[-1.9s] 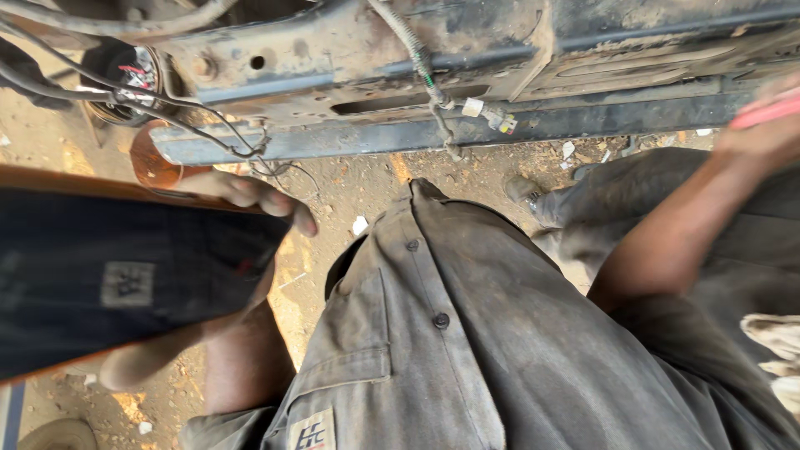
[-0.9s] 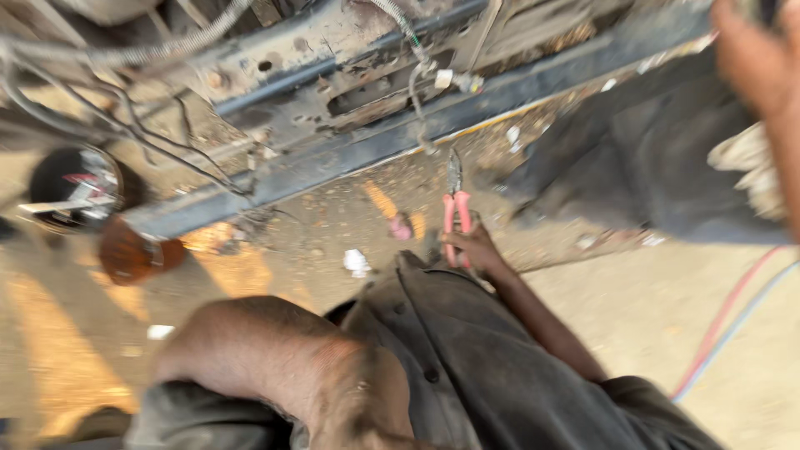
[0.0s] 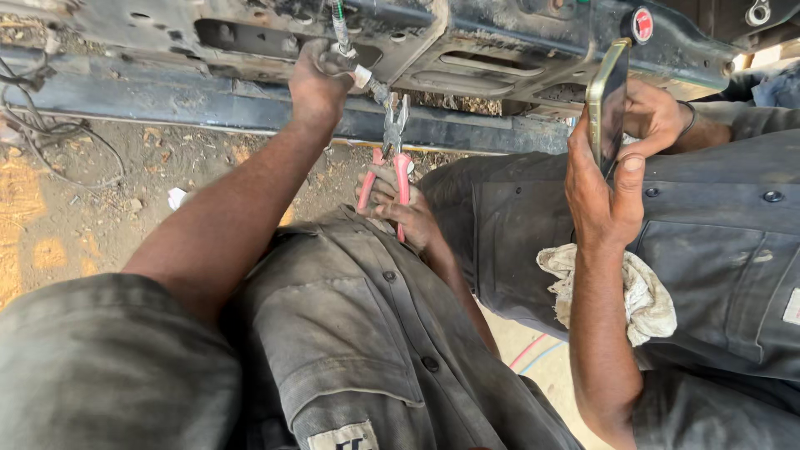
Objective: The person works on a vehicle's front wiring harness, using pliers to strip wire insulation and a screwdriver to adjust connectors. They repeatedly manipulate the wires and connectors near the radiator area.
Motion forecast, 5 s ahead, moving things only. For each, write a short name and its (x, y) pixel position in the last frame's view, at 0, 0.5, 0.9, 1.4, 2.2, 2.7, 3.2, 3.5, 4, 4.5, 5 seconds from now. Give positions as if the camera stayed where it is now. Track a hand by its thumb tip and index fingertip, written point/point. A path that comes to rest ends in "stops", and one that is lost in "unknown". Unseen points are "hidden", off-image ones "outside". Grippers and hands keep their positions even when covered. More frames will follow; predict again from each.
pink-handled pliers: (390, 162) (400, 148) (393, 133) (392, 115) (401, 121) (398, 123) (401, 111) (408, 76) (379, 104) (393, 123) (461, 88)
gray wiring harness with connectors: (341, 35) (369, 44) (362, 36) (364, 25) (363, 25) (359, 19) (349, 16) (328, 58) (338, 39) (354, 51) (358, 53)
left hand: (349, 73)/(329, 44) (376, 76)/(375, 64) (380, 68)/(382, 59) (379, 54)/(377, 39) (375, 63)/(365, 46) (373, 45)/(360, 45) (362, 21)/(350, 51) (350, 18)/(340, 47) (353, 2)/(348, 24) (368, 32)/(374, 57) (374, 23)/(376, 56)
right hand: (624, 149)/(591, 120) (621, 156)/(588, 121) (611, 140)/(571, 115) (389, 175)/(384, 123) (417, 181)/(397, 138) (407, 177)/(408, 153) (414, 133)/(421, 101) (417, 87)/(443, 54) (395, 156)/(376, 128) (399, 190)/(387, 160) (500, 125)/(477, 99)

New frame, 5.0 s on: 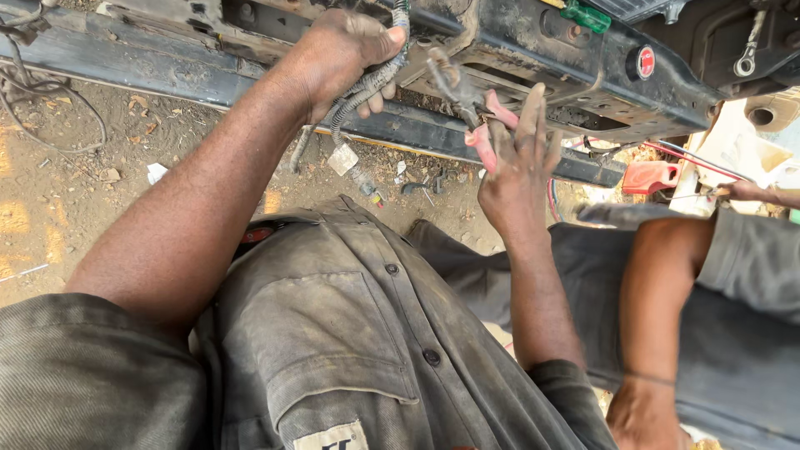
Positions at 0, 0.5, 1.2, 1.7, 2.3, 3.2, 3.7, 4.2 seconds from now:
pink-handled pliers: (476, 115) (465, 95) (417, 144) (463, 182) (506, 17) outside stops
gray wiring harness with connectors: (390, 63) (386, 64) (367, 109) (399, 66) (325, 55) (308, 49) (314, 56) (329, 48)
left hand: (401, 33)/(396, 66) (403, 33)/(390, 62) (421, 6)/(426, 42) (402, 56)/(417, 59) (345, 66)/(331, 69) (318, 56)/(311, 51) (324, 61)/(302, 44) (312, 44)/(325, 62)
right hand: (501, 155)/(484, 127) (516, 133)/(509, 112) (437, 208)/(409, 166) (446, 235)/(434, 187) (497, 66)/(520, 28) (354, 58)/(355, 32) outside outside

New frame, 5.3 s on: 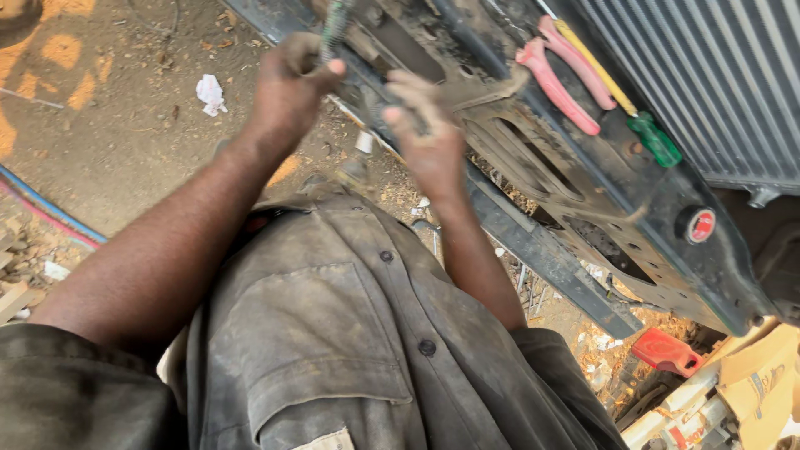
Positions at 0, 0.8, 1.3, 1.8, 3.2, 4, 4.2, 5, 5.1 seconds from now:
screwdriver with green handle and yellow shaft: (609, 85) (614, 83) (721, 85) (446, 115) (467, 125) (416, 131) (432, 158) (380, 193) (370, 196)
gray wiring harness with connectors: (332, 48) (321, 48) (349, 50) (359, 40) (387, 46) (385, 72) (374, 68) (284, 117) (269, 114)
left hand: (346, 66)/(339, 57) (332, 65)/(322, 46) (348, 58)/(362, 34) (383, 60)/(374, 22) (406, 84)/(390, 39) (408, 86)/(380, 72) (386, 95)/(372, 77) (296, 149)/(282, 114) (279, 142)/(269, 117)
right hand: (394, 111)/(400, 93) (643, 127)/(653, 112) (693, 150)/(691, 135) (457, 149)/(456, 139) (488, 138)/(487, 126) (433, 166)/(426, 159) (444, 178)/(445, 170) (406, 204)/(410, 188) (397, 203)/(399, 187)

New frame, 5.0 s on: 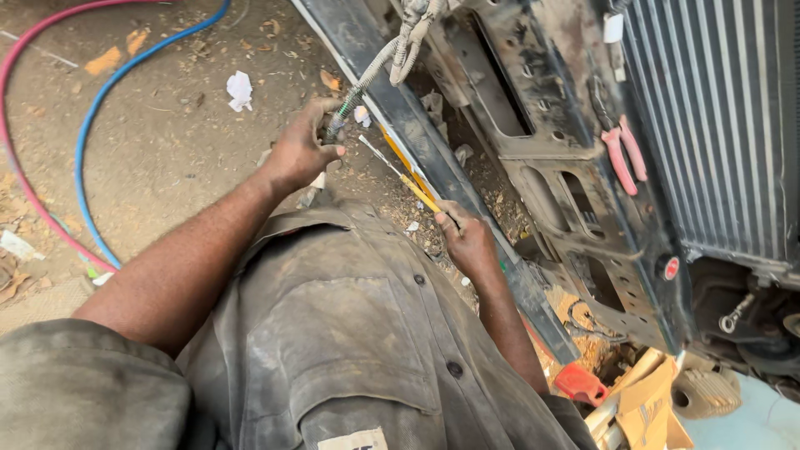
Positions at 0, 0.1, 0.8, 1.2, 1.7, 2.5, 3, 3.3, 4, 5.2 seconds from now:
screwdriver with green handle and yellow shaft: (425, 200) (413, 201) (336, 167) (283, 146) (302, 142) (322, 128) (331, 136) (328, 144) (362, 140) (625, 105)
gray wiring harness with connectors: (342, 112) (329, 107) (269, 54) (257, 23) (254, 33) (266, 15) (260, 15) (267, 7) (287, 19) (271, 22)
left hand: (347, 144)/(341, 110) (332, 134)/(327, 110) (303, 101)/(287, 46) (296, 76)/(276, 32) (299, 78)/(275, 54) (310, 60)/(278, 40) (310, 48)/(276, 40) (315, 64)/(282, 20) (324, 59)/(291, 48) (268, 42)/(260, 39)
right hand: (437, 216)/(440, 203) (431, 214)/(432, 200) (418, 163)/(414, 150) (411, 133)/(406, 116) (416, 128)/(409, 112) (419, 132)/(413, 118) (404, 143)/(402, 128) (420, 137)/(413, 117) (415, 145)/(413, 132) (631, 118)/(640, 109)

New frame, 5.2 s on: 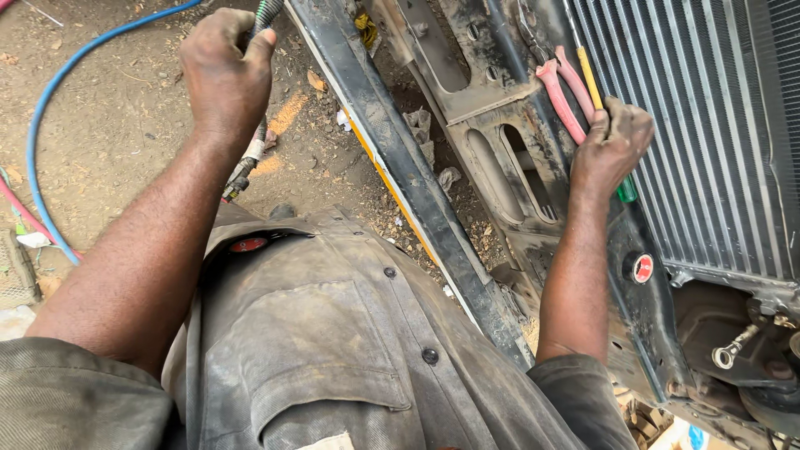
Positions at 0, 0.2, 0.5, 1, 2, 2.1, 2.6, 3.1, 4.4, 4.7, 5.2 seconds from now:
screwdriver with green handle and yellow shaft: (594, 90) (575, 114) stops
gray wiring harness with connectors: (265, 18) (268, 12) (297, 23) (306, 41) (336, 66) (332, 59) (331, 71) (340, 64) (343, 77) (343, 83) (349, 91)
left hand: (262, 37)/(254, 33) (258, 33)/(255, 37) (278, 39)/(281, 50) (291, 51)/(278, 56) (331, 93)/(311, 81) (323, 77)/(307, 77) (316, 66)/(324, 78) (328, 85)/(320, 88) (348, 96)/(330, 78) (348, 97)/(336, 79) (347, 101)/(342, 84)
right hand: (602, 109)/(610, 101) (574, 112)/(579, 104) (336, 99)/(337, 68) (293, 100)/(320, 52) (324, 123)/(345, 77) (320, 119)/(340, 74) (333, 106)/(340, 74) (348, 91)/(337, 79) (346, 93)/(339, 97) (349, 100)/(338, 100) (351, 100)/(345, 105)

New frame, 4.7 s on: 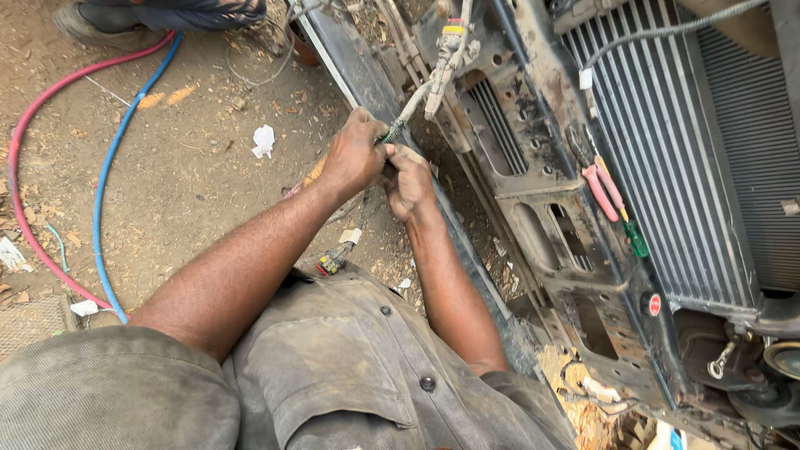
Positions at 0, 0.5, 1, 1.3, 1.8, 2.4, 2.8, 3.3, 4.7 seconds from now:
gray wiring harness with connectors: (390, 134) (394, 141) (390, 138) (388, 127) (374, 117) (398, 123) (403, 122) (408, 126) (412, 137)
left hand: (394, 147)/(385, 130) (393, 150)/(389, 135) (391, 164)/(374, 142) (374, 138)/(377, 137) (361, 121)/(374, 112) (387, 139)/(385, 124) (383, 141)/(378, 138) (386, 145)/(382, 144) (396, 144)/(401, 147)
right hand: (393, 148)/(384, 148) (394, 148)/(388, 152) (394, 147)/(390, 133) (388, 150)/(385, 142) (384, 162)/(383, 152) (394, 145)/(393, 131) (384, 156)/(401, 130) (388, 165)/(404, 137) (412, 153)/(405, 148)

